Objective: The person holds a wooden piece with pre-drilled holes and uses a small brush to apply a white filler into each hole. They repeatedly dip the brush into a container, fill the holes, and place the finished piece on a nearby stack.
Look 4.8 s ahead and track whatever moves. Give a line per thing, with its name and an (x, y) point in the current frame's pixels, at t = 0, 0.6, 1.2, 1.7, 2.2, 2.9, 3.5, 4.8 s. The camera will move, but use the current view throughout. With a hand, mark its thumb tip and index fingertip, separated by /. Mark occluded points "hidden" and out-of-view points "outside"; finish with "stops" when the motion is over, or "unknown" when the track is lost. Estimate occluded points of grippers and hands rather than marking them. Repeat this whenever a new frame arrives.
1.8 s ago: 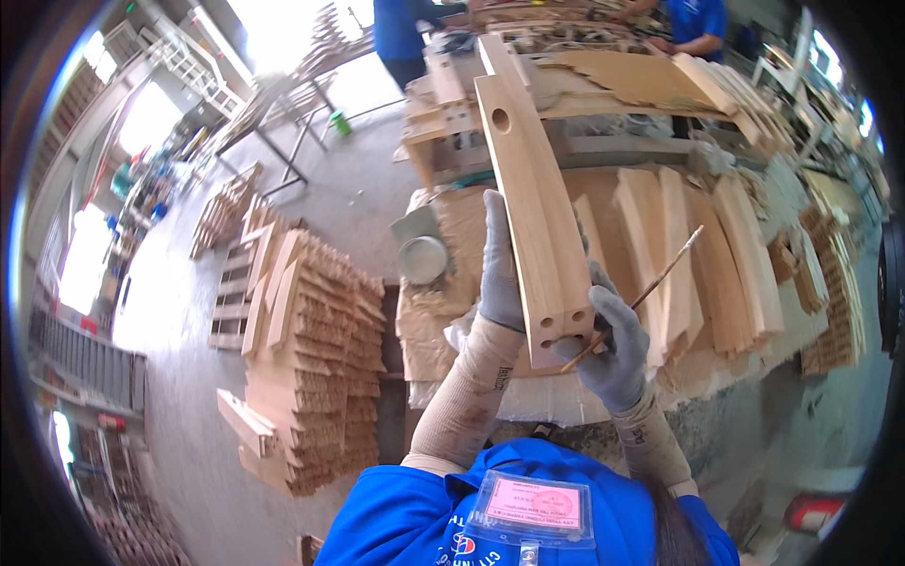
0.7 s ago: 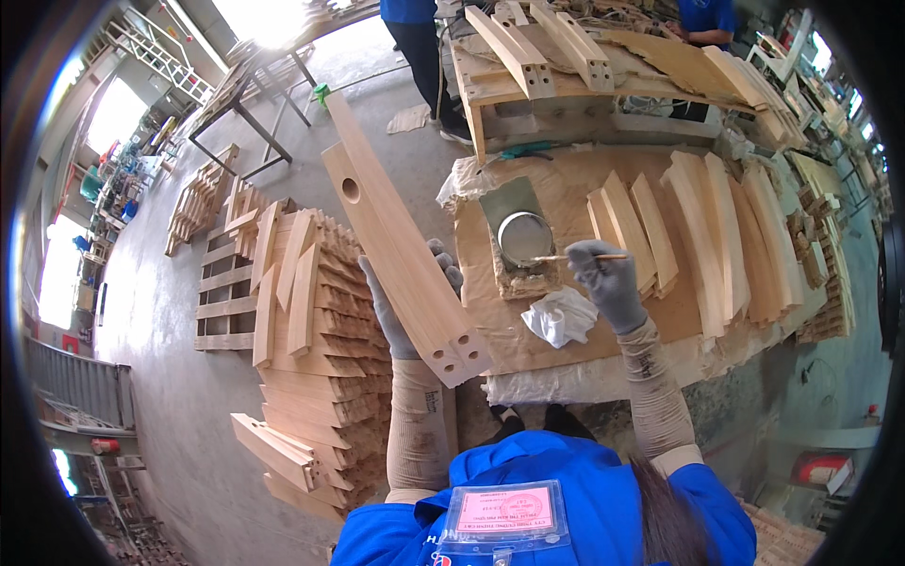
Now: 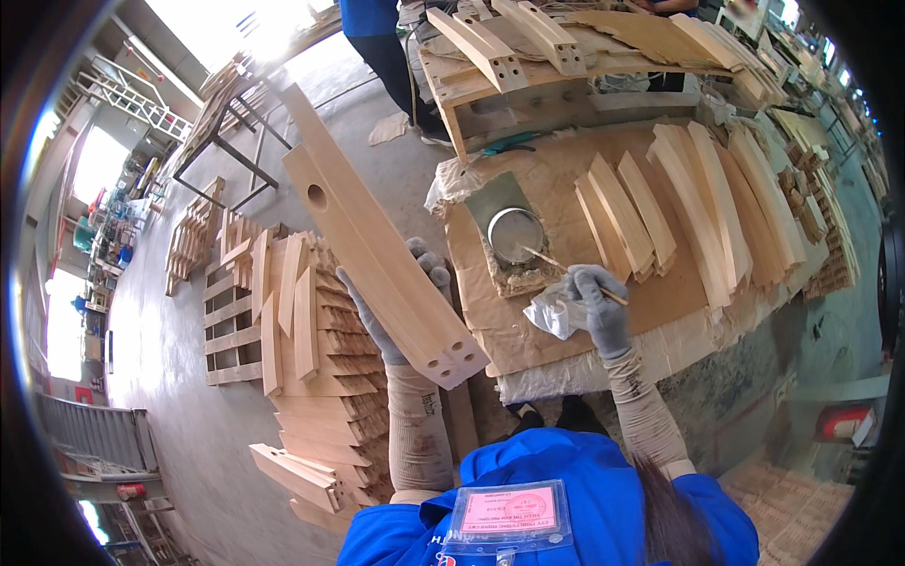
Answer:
pair of drilled wooden pieces: (376, 255) (373, 251) (414, 231) (455, 216) (484, 207) (484, 202) (483, 210) (496, 206)
thin wooden-handled brush: (571, 273) (557, 290) (583, 226) (589, 253) (616, 251) (642, 290) (629, 275) (614, 201)
left hand: (335, 275)/(400, 241) (334, 270)/(387, 232) (366, 236)/(425, 206) (402, 215)/(460, 182) (429, 208)/(495, 174) (429, 199)/(497, 168) (424, 205)/(492, 171) (422, 219)/(497, 171)
right hand: (579, 273)/(570, 274) (571, 286)/(557, 285) (608, 214)/(601, 226) (632, 210)/(611, 227) (654, 221)/(633, 227) (676, 248)/(658, 259) (667, 236)/(648, 249) (580, 260)/(596, 197)

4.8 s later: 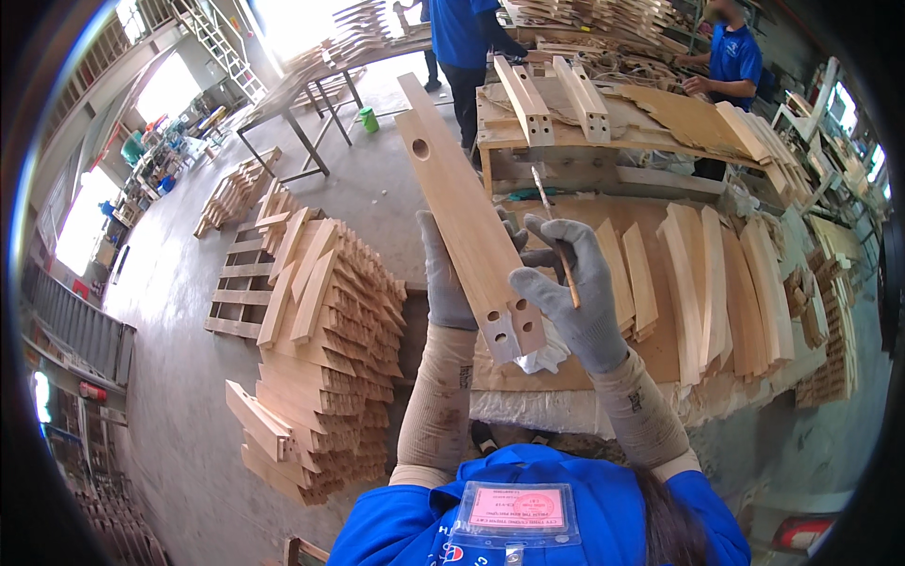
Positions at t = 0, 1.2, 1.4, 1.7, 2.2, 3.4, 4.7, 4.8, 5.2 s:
pair of drilled wooden pieces: (470, 224) (475, 226) (475, 229) (454, 229) (433, 238) (394, 250) (433, 234) (441, 233) (452, 225)
thin wooden-handled brush: (556, 236) (551, 249) (552, 249) (593, 271) (572, 257) (534, 314) (559, 262) (552, 266) (559, 270)
left hand: (418, 221)/(484, 202) (428, 216)/(514, 212) (427, 219)/(505, 215) (404, 219)/(474, 210) (384, 224)/(446, 210) (354, 235)/(404, 223) (398, 219)/(449, 218) (403, 215)/(455, 214) (411, 203)/(462, 196)
right hand: (517, 274)/(543, 232) (511, 294)/(539, 246) (521, 293)/(544, 248) (681, 279)/(621, 274) (646, 251)/(611, 277) (533, 313)/(528, 308) (597, 245)/(581, 256) (591, 241)/(574, 254) (595, 249)/(578, 256)

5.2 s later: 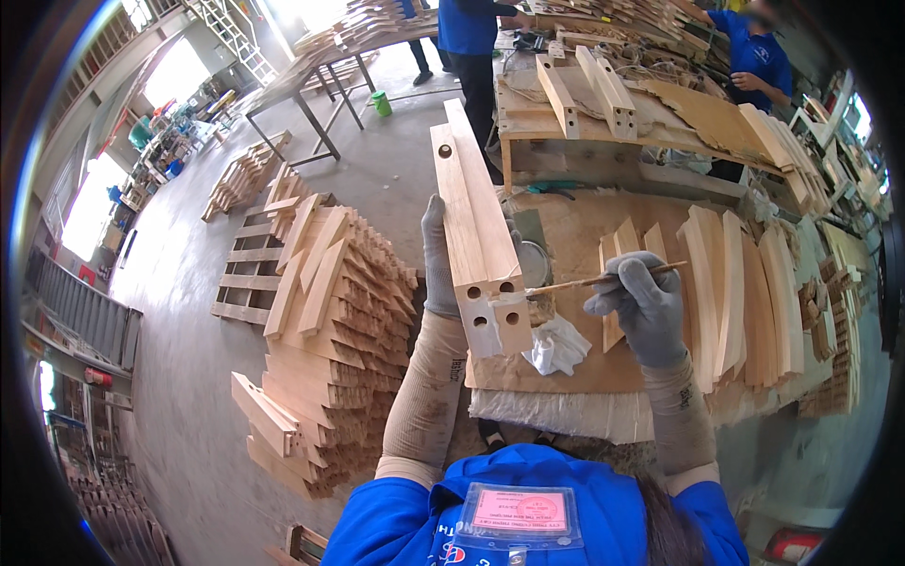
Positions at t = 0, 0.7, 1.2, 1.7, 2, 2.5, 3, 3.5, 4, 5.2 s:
pair of drilled wooden pieces: (477, 225) (474, 218) (465, 221) (476, 219) (473, 217) (476, 214) (473, 214) (483, 214) (478, 212) (459, 218)
thin wooden-handled brush: (591, 282) (612, 315) (610, 313) (606, 286) (609, 319) (594, 272) (592, 318) (573, 270) (578, 313) (593, 270)
left hand: (432, 199)/(488, 194) (425, 188)/(490, 183) (416, 190)/(479, 184) (425, 188)/(487, 183) (421, 188)/(481, 179) (424, 186)/(485, 180) (422, 186)/(481, 180) (429, 185)/(489, 181) (422, 186)/(484, 181) (425, 191)/(465, 184)
right hand: (631, 262)/(612, 268) (658, 280)/(637, 290) (656, 281)/(637, 293) (649, 261)/(627, 272) (650, 289)/(630, 303) (630, 253)/(609, 261) (631, 291)/(612, 304) (624, 249)/(599, 256) (621, 281)/(602, 296) (567, 283)/(573, 270)

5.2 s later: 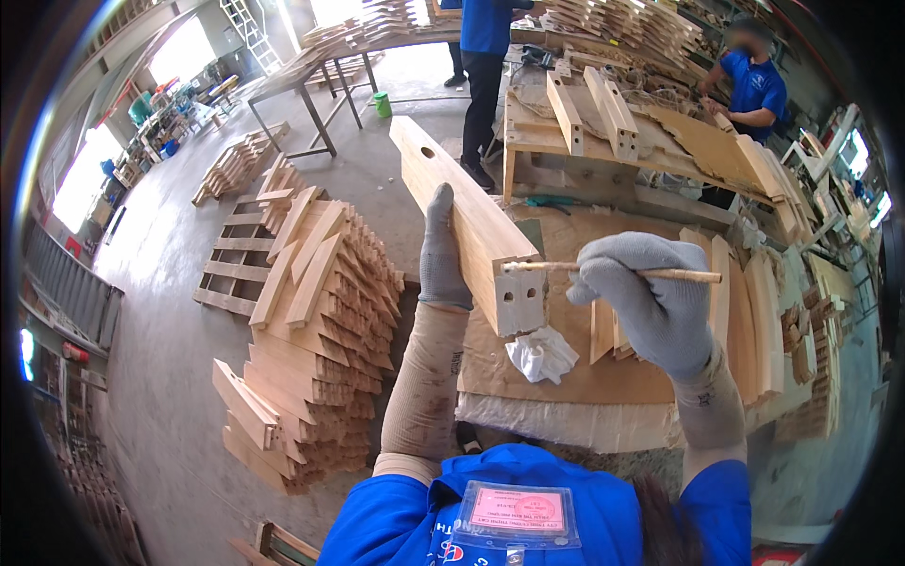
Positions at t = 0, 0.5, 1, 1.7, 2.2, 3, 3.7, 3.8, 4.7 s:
pair of drilled wooden pieces: (470, 219) (433, 241) (420, 244) (451, 242) (462, 232) (465, 213) (467, 216) (462, 215) (480, 216)
thin wooden-handled brush: (608, 270) (564, 261) (554, 293) (580, 291) (599, 308) (632, 330) (620, 347) (619, 354) (635, 342)
left hand: (441, 189)/(477, 187) (402, 212)/(439, 207) (385, 228)/(428, 218) (430, 219)/(455, 220) (451, 214)/(471, 213) (450, 198)/(464, 186) (450, 195)/(466, 186) (446, 194)/(462, 184) (464, 193)/(477, 187)
right hand: (584, 281)/(589, 270) (562, 255)/(561, 260) (556, 285)/(552, 291) (593, 290)/(589, 289) (608, 310)/(602, 306) (651, 326)/(641, 322) (605, 344)/(608, 338) (601, 350)/(604, 343) (619, 336)/(622, 332)

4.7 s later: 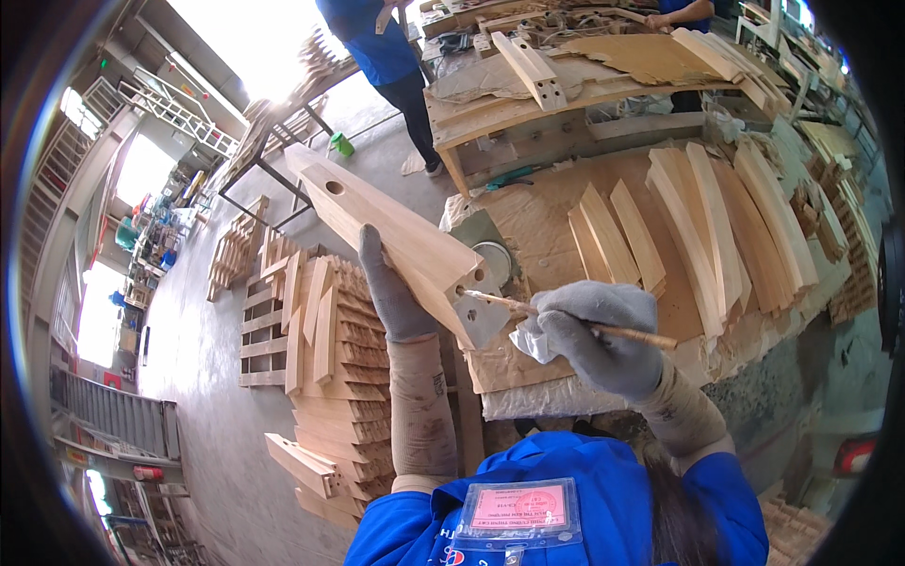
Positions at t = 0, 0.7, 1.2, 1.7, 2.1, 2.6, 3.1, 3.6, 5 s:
pair of drilled wooden pieces: (397, 242) (390, 245) (402, 249) (395, 247) (383, 262) (371, 280) (359, 277) (367, 271) (394, 254)
thin wooden-handled brush: (568, 318) (586, 303) (572, 293) (573, 281) (593, 270) (520, 299) (512, 314) (541, 283) (546, 276)
left hand: (366, 232)/(390, 214) (357, 238)/(385, 216) (365, 240)/(393, 218) (360, 241)/(388, 218) (343, 261)/(379, 234) (333, 284)/(368, 257) (328, 276)/(359, 258) (339, 271)/(364, 251) (369, 248)/(384, 234)
right hand: (547, 319)/(550, 313) (605, 291)/(595, 299) (547, 286)/(548, 293) (549, 281)/(548, 287) (599, 258)/(590, 264) (512, 292)/(515, 293) (511, 313)/(512, 313) (552, 279)/(547, 282) (539, 269)/(535, 273)

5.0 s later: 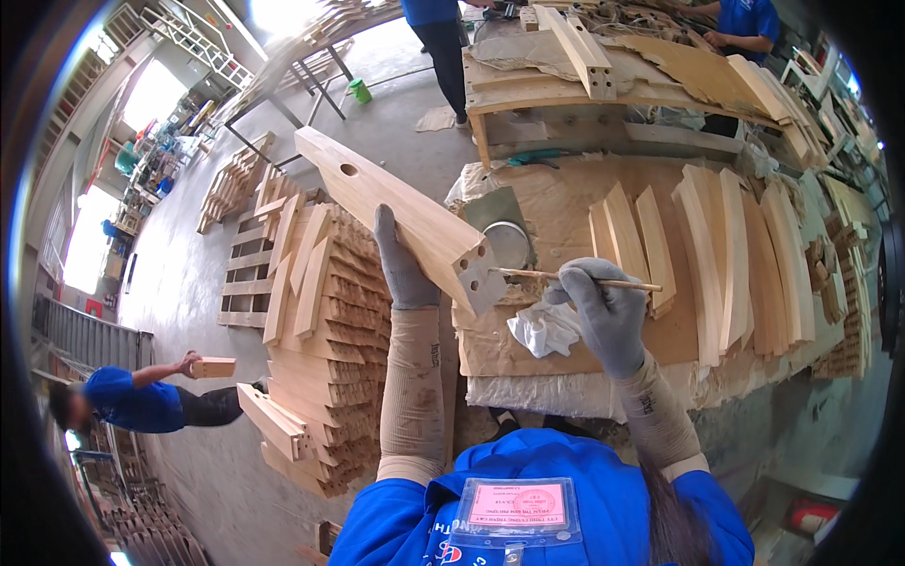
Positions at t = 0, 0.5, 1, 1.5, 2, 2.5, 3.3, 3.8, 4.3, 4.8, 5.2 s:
pair of drilled wooden pieces: (407, 219) (405, 220) (404, 224) (398, 245) (401, 243) (486, 209) (469, 197) (474, 172) (484, 140) (537, 81) (504, 47)
thin wooden-handled brush: (577, 279) (584, 265) (583, 272) (607, 274) (563, 317) (637, 304) (601, 302) (592, 295) (663, 191) (593, 63) (531, 27)
crumpled white rag: (546, 328) (546, 328) (546, 328) (546, 328) (543, 324) (589, 287) (579, 294) (583, 320) (584, 327) stops
left hand: (382, 209)/(399, 194) (377, 211)/(397, 194) (371, 215)/(397, 195) (348, 240)/(407, 213) (356, 236)/(410, 219) (468, 234)/(485, 201) (425, 172)/(489, 176) (419, 148)/(486, 144) (437, 116)/(487, 115) (535, 86)/(527, 73) (490, 50)/(485, 49)
right hand: (571, 271)/(565, 273) (585, 258)/(577, 258) (584, 262)/(574, 263) (609, 293)/(606, 273) (540, 343)/(550, 328) (594, 316)/(608, 321) (584, 324)/(589, 317) (580, 312)/(582, 300) (679, 231)/(662, 213) (572, 97)/(581, 57) (520, 52)/(536, 19)

